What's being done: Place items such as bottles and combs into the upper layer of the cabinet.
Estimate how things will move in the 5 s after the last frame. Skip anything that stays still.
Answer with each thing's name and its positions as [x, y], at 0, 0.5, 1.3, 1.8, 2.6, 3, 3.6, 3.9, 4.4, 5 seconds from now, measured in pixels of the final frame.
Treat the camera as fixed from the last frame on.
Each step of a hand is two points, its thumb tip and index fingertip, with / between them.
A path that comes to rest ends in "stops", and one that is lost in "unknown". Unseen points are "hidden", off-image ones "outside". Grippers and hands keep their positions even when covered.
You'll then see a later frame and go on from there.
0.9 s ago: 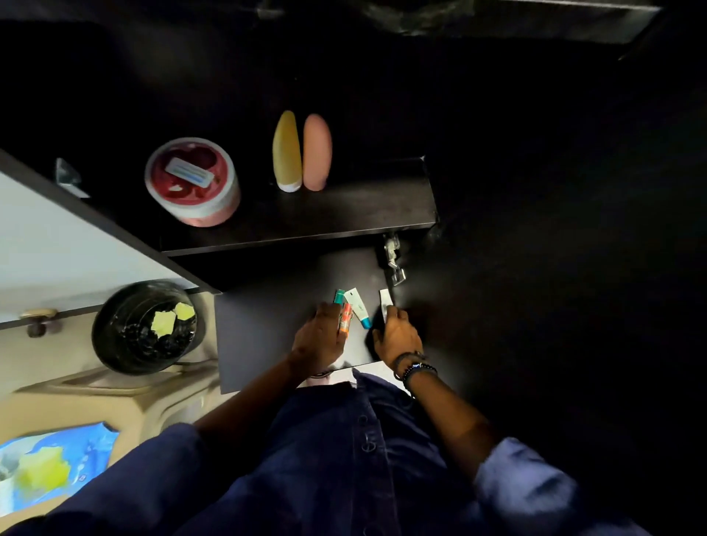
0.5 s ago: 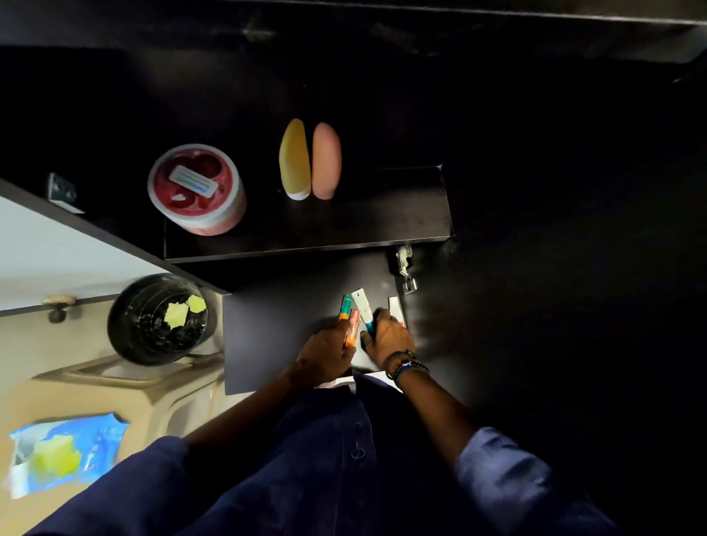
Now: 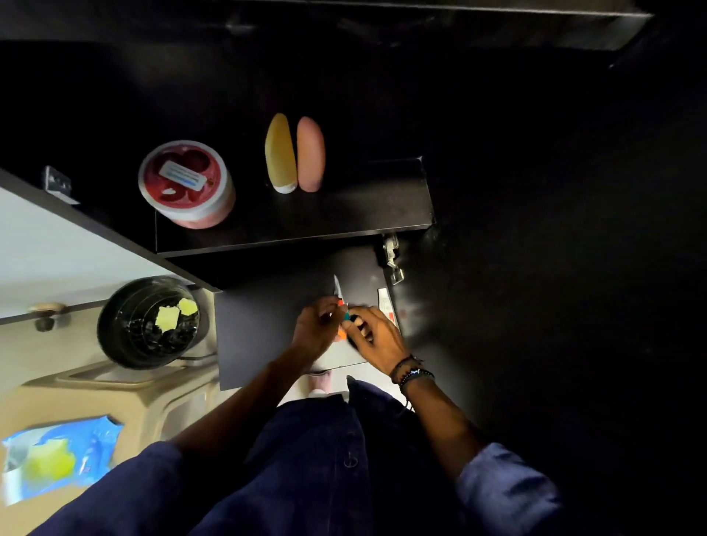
white tube with teal cap: [341, 301] [310, 312] [161, 301] hidden hidden hidden hidden hidden hidden hidden
white tube with white cap and red label: [387, 305] [382, 306] [291, 265] hidden hidden hidden hidden hidden hidden hidden
small green and orange keychain stick: [337, 301] [337, 301] [337, 301] [337, 301] [337, 301] [337, 301] [337, 301] [337, 301] [335, 296] [287, 292]
orange lip balm stick: [341, 333] [341, 333] [341, 333] [341, 333] [341, 333] [341, 333] [341, 333] [341, 333] [328, 323] [305, 332]
left hand: [348, 306]/[346, 307] [318, 325]/[308, 326] [188, 311]/[170, 281] unknown
right hand: [347, 321]/[348, 309] [383, 330]/[378, 314] [327, 267]/[319, 238] unknown

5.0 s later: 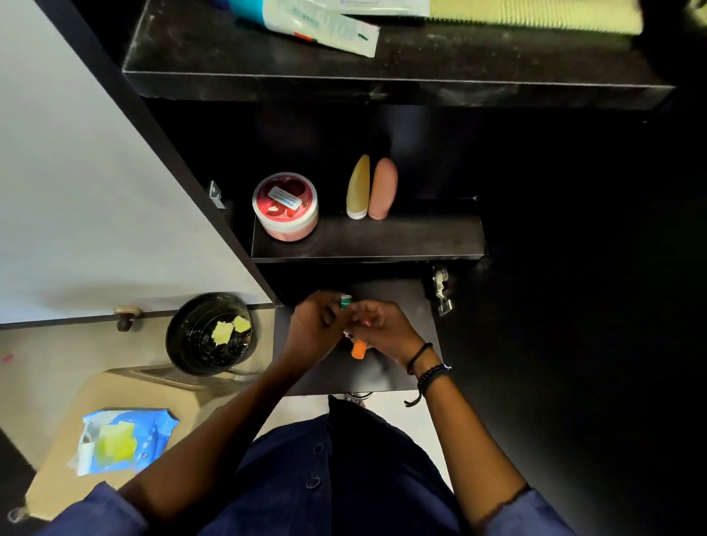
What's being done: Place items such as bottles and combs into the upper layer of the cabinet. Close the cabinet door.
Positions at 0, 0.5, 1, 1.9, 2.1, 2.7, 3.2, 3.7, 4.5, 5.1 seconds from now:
small green and orange keychain stick: [346, 306] [341, 261] [301, 24] outside stops
orange lip balm stick: [360, 343] [369, 312] [340, 98] hidden hidden hidden hidden hidden hidden hidden
black mirrored cabinet door: [602, 304] [602, 304] [602, 304] [602, 304] [602, 304] [602, 304] [602, 304] [602, 304] outside [615, 231]
left hand: [356, 306]/[348, 305] [329, 272]/[322, 260] [257, 104]/[265, 28] unknown
right hand: [344, 330]/[344, 316] [352, 267]/[347, 268] outside unknown

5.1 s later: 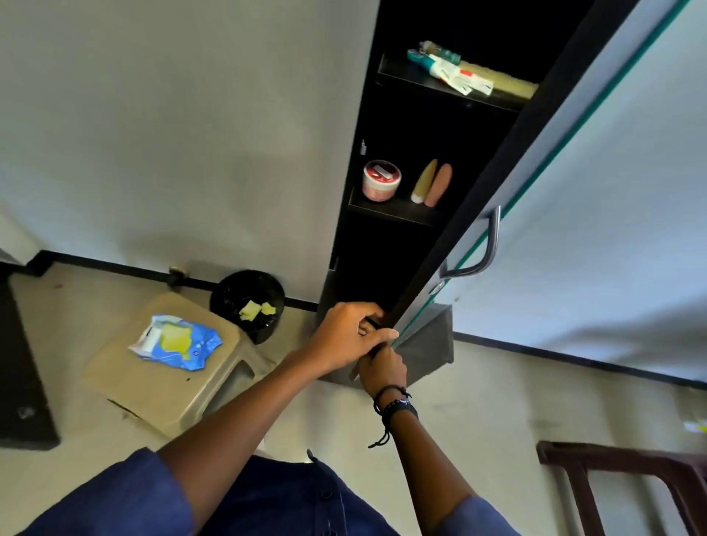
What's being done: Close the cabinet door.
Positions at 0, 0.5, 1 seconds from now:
black mirrored cabinet door: [563, 177] [377, 19] [380, 18]
left hand: [393, 329]/[385, 314] [345, 240]/[339, 234] [342, 198]/[326, 197]
right hand: [367, 348]/[366, 351] [323, 266]/[326, 283] [326, 233]/[323, 249]

